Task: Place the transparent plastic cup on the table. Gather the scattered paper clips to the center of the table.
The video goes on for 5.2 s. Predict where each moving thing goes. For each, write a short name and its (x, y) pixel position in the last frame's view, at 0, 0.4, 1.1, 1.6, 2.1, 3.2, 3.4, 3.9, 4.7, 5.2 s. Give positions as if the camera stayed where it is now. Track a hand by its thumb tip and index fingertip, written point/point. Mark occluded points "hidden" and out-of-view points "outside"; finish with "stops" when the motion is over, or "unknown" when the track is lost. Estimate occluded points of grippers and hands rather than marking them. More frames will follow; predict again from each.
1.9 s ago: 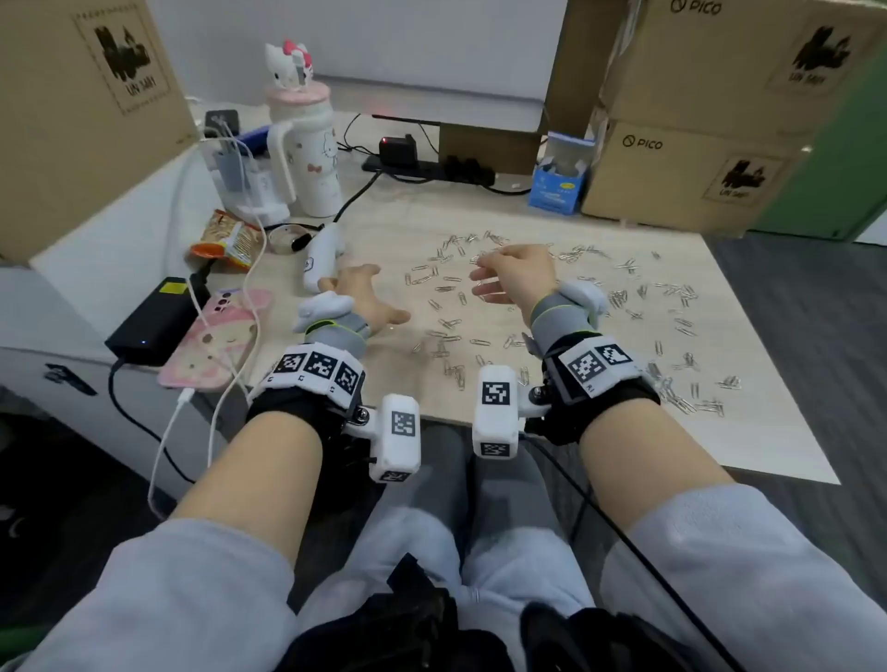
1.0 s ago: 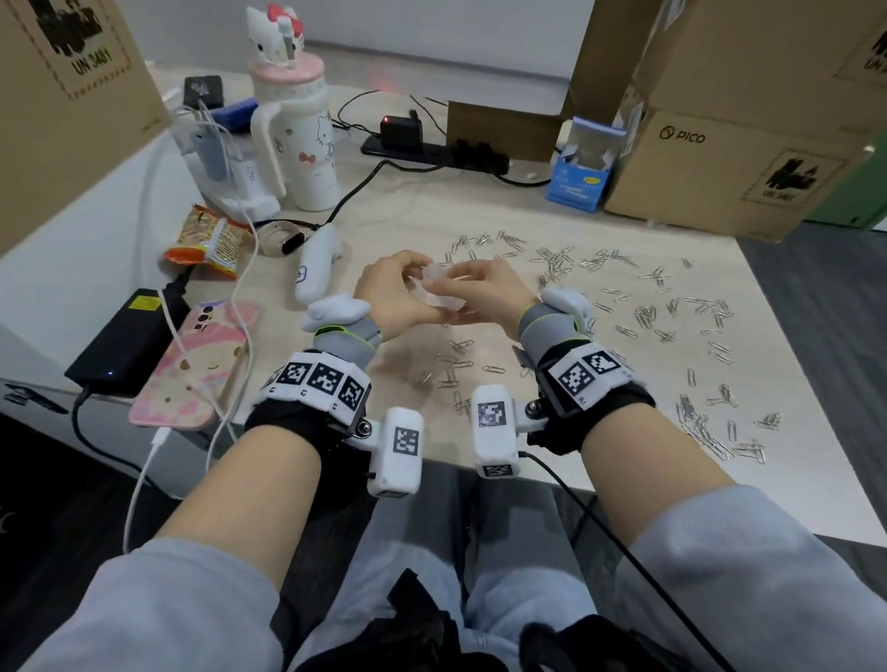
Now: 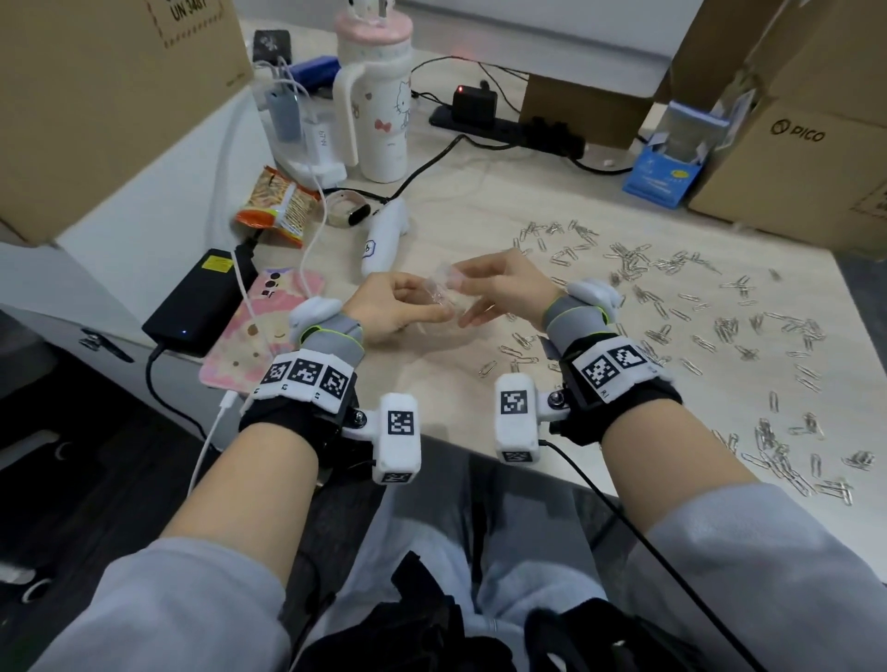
transparent plastic cup: (439, 295) (440, 308) (449, 313) stops
silver paper clips: (672, 319) (672, 319) (672, 319) (672, 319) (663, 340) (668, 370) (666, 371) (681, 369) (657, 325) (676, 340)
left hand: (446, 317)/(440, 297) (449, 343)/(434, 293) (504, 289)/(484, 239) (574, 352)/(528, 316) (608, 374)/(564, 321) (567, 425)/(551, 397) (605, 416)/(592, 404) (652, 445)/(633, 450) (678, 418)/(651, 447) (631, 351)/(626, 341)
right hand: (448, 285)/(443, 278) (463, 262)/(461, 287) (571, 300)/(557, 296) (742, 391)/(769, 372) (762, 418)/(808, 409) (706, 470)/(739, 433) (689, 451)/(708, 428) (693, 420)/(687, 430) (705, 351)/(704, 356) (724, 349)/(727, 359)

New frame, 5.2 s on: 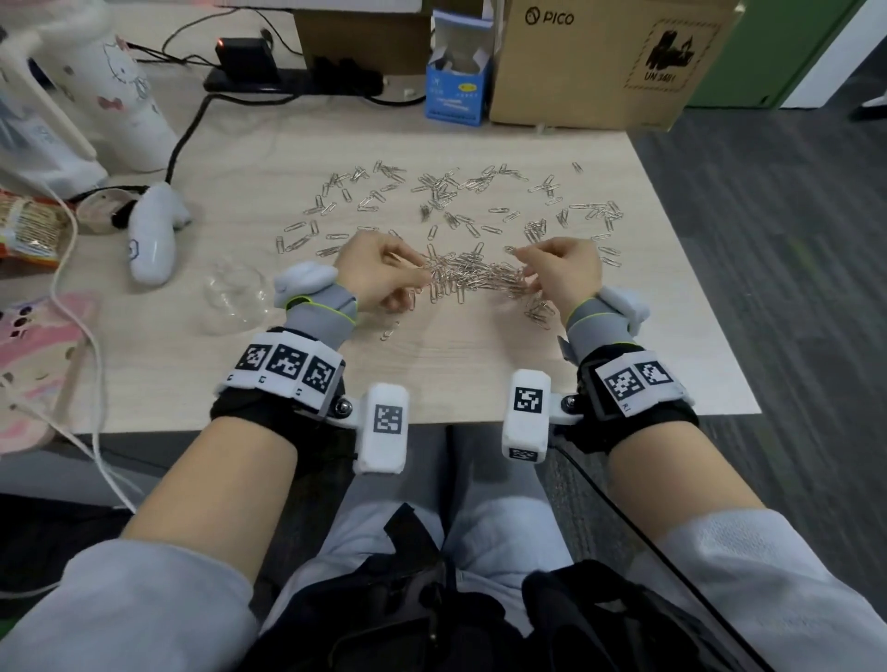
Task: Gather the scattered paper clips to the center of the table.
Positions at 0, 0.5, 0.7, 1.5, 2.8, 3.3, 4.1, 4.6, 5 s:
left hand: (431, 279)/(424, 270) (417, 317)/(405, 310) (427, 305)/(416, 297) (459, 277)/(435, 285) (382, 241)/(333, 224) (381, 276)/(360, 224) (377, 203)/(363, 175) (449, 215)/(421, 189) (405, 175)/(379, 152)
right hand: (517, 252)/(520, 260) (528, 322)/(529, 303) (507, 304)/(512, 293) (505, 260)/(528, 241) (455, 285)/(495, 235) (486, 278)/(514, 242) (557, 219)/(583, 204) (481, 217)/(506, 190) (528, 174)/(564, 159)

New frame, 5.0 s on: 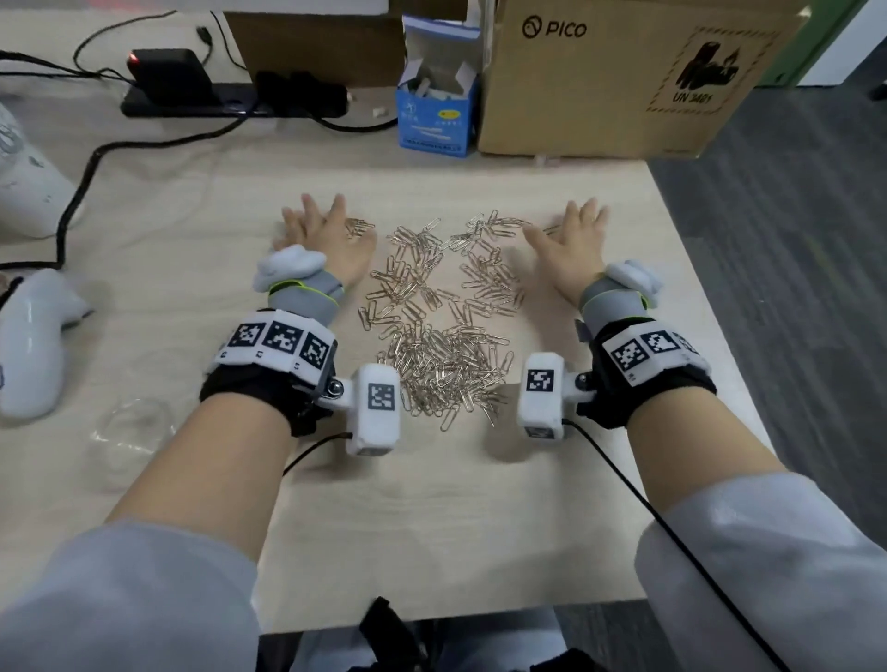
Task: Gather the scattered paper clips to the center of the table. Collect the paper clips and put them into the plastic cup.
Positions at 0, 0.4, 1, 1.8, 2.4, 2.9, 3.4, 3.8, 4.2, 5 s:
silver paper clips: (443, 339) (450, 338) (445, 341) (436, 371) (438, 375) (438, 377) (407, 387) (407, 387) (407, 387) (463, 387)
left hand: (371, 233)/(339, 199) (437, 248)/(420, 215) (440, 253)/(445, 224) (382, 357)/(365, 299) (391, 402)/(364, 338) (408, 417)/(384, 346) (218, 362)/(196, 333) (209, 381)/(182, 425) (334, 368)/(310, 352) (485, 415)/(464, 335)
right hand: (527, 229)/(572, 205) (472, 254)/(472, 223) (456, 272)/(446, 234) (493, 342)/(507, 311) (486, 381)/(520, 336) (476, 425)/(494, 365) (382, 377)/(382, 352) (383, 373)/(380, 352) (454, 378)/(451, 358) (528, 382)/(525, 368)

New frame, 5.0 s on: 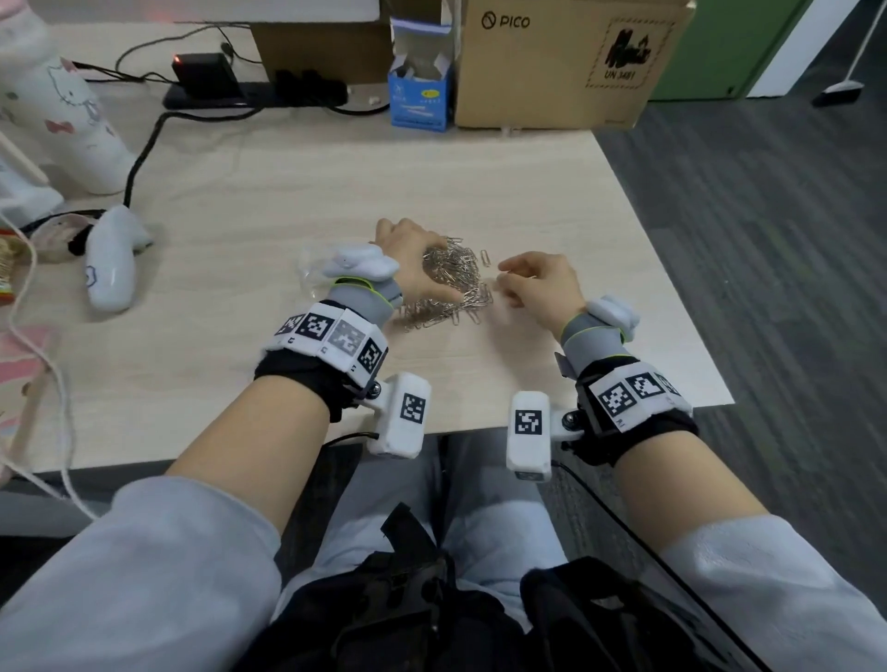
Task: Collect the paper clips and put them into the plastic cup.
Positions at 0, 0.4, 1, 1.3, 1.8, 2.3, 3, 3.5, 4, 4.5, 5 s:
silver paper clips: (448, 281) (452, 277) (444, 281) (482, 268) (519, 267) (533, 273) (496, 268) (466, 261) (412, 263) (362, 267) (331, 279)
left hand: (465, 298)/(447, 246) (443, 274)/(439, 263) (488, 251)/(483, 238) (510, 257)/(512, 244) (486, 287)/(475, 246) (469, 271)/(465, 258) (498, 243)/(499, 229) (452, 236)/(456, 221) (367, 296)/(345, 247) (363, 304)/(353, 245) (370, 310)/(352, 259)
right hand: (498, 279)/(495, 268) (497, 279)/(496, 272) (511, 220)/(482, 244) (503, 230)/(480, 223) (529, 234)/(506, 242) (536, 243)/(511, 244) (492, 250)/(473, 241) (460, 238)/(445, 235) (404, 245)/(385, 240) (363, 237)/(336, 254) (342, 213)/(338, 269)

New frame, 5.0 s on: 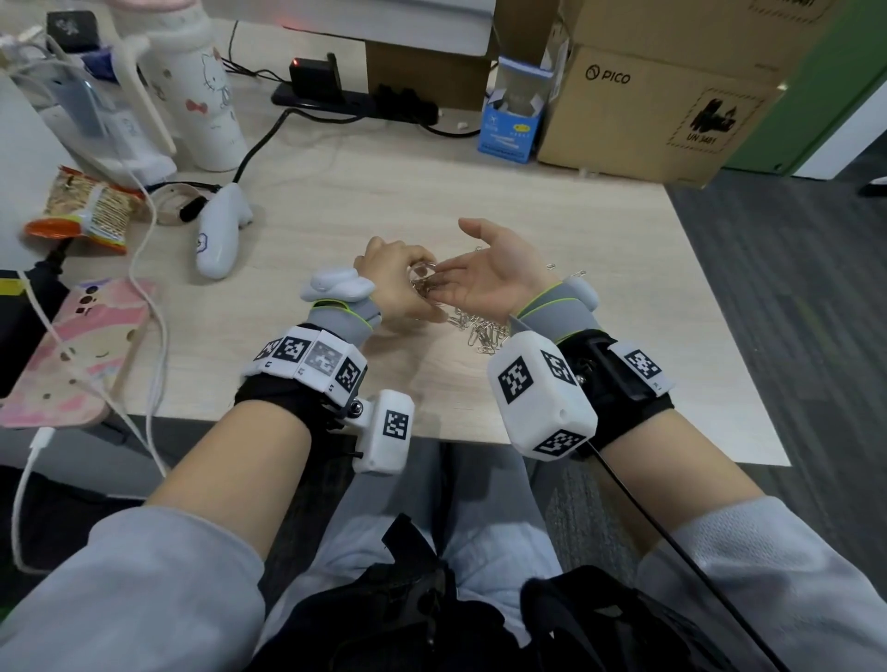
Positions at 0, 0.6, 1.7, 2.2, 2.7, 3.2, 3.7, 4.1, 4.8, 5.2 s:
silver paper clips: (425, 283) (482, 310) (524, 305) (529, 304) (599, 292) (607, 307) (606, 307) (593, 299) (620, 311) (609, 312)
left hand: (453, 317)/(440, 267) (454, 321)/(430, 274) (508, 296)/(512, 283) (548, 281)/(551, 267) (580, 253)/(591, 241) (545, 311)/(540, 282) (528, 285)/(535, 279) (593, 287)/(607, 273) (568, 318)/(568, 301) (520, 348)/(531, 295)
right hand: (453, 224)/(429, 274) (495, 259)/(478, 262) (584, 306)/(577, 297) (586, 275)/(572, 274) (592, 269)/(578, 265) (604, 285)/(586, 278) (608, 287)/(590, 279) (591, 277)/(571, 268) (623, 287)/(608, 279) (616, 293)/(593, 282)

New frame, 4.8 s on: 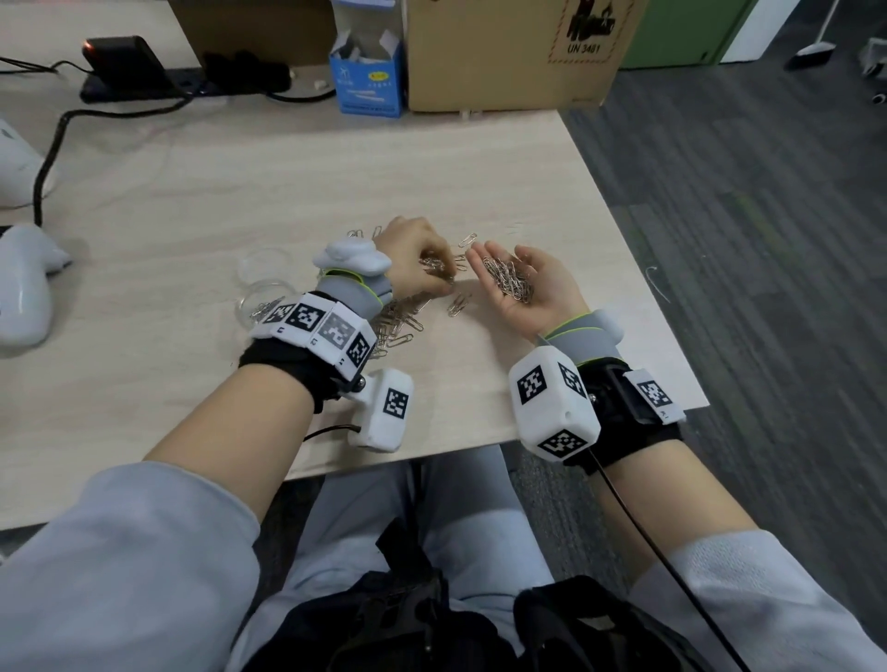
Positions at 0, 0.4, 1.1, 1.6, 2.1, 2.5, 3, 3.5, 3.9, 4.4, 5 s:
silver paper clips: (507, 278) (493, 284) (479, 284) (431, 273) (360, 286) (278, 313) (247, 313) (224, 317) (189, 331) (285, 358) (285, 358)
left hand: (458, 295)/(458, 275) (408, 342)/(418, 277) (404, 289)/(405, 279) (441, 275)/(451, 258) (343, 265)/(334, 233) (301, 345)/(303, 283) (298, 340)/(294, 277) (305, 339)/(297, 279) (310, 340)/(292, 299) (306, 345)/(280, 311) (287, 345)/(292, 289)
right hand: (510, 248)/(487, 245) (504, 257)/(472, 252) (487, 260)/(455, 257) (429, 249)/(413, 234) (365, 253)/(346, 251) (299, 277)/(275, 273) (295, 265)/(264, 284) (286, 247)/(253, 287) (261, 234)/(234, 288) (272, 244)/(245, 280) (393, 260)/(386, 250)

